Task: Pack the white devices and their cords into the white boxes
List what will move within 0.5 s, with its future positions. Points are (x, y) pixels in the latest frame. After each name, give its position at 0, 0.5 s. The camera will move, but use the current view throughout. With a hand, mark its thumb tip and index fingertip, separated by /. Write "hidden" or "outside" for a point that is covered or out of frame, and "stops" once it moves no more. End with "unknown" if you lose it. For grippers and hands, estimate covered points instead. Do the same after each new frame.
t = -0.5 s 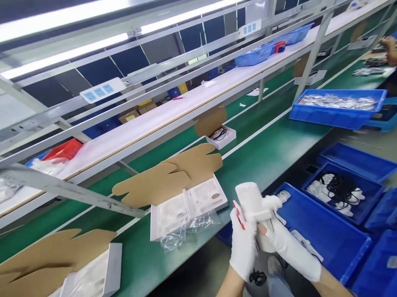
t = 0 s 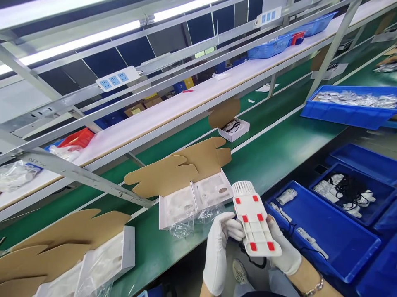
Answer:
white device with red pads and black cord: (254, 221) (243, 204)
left hand: (227, 219)/(234, 215) (230, 194)/(245, 191)

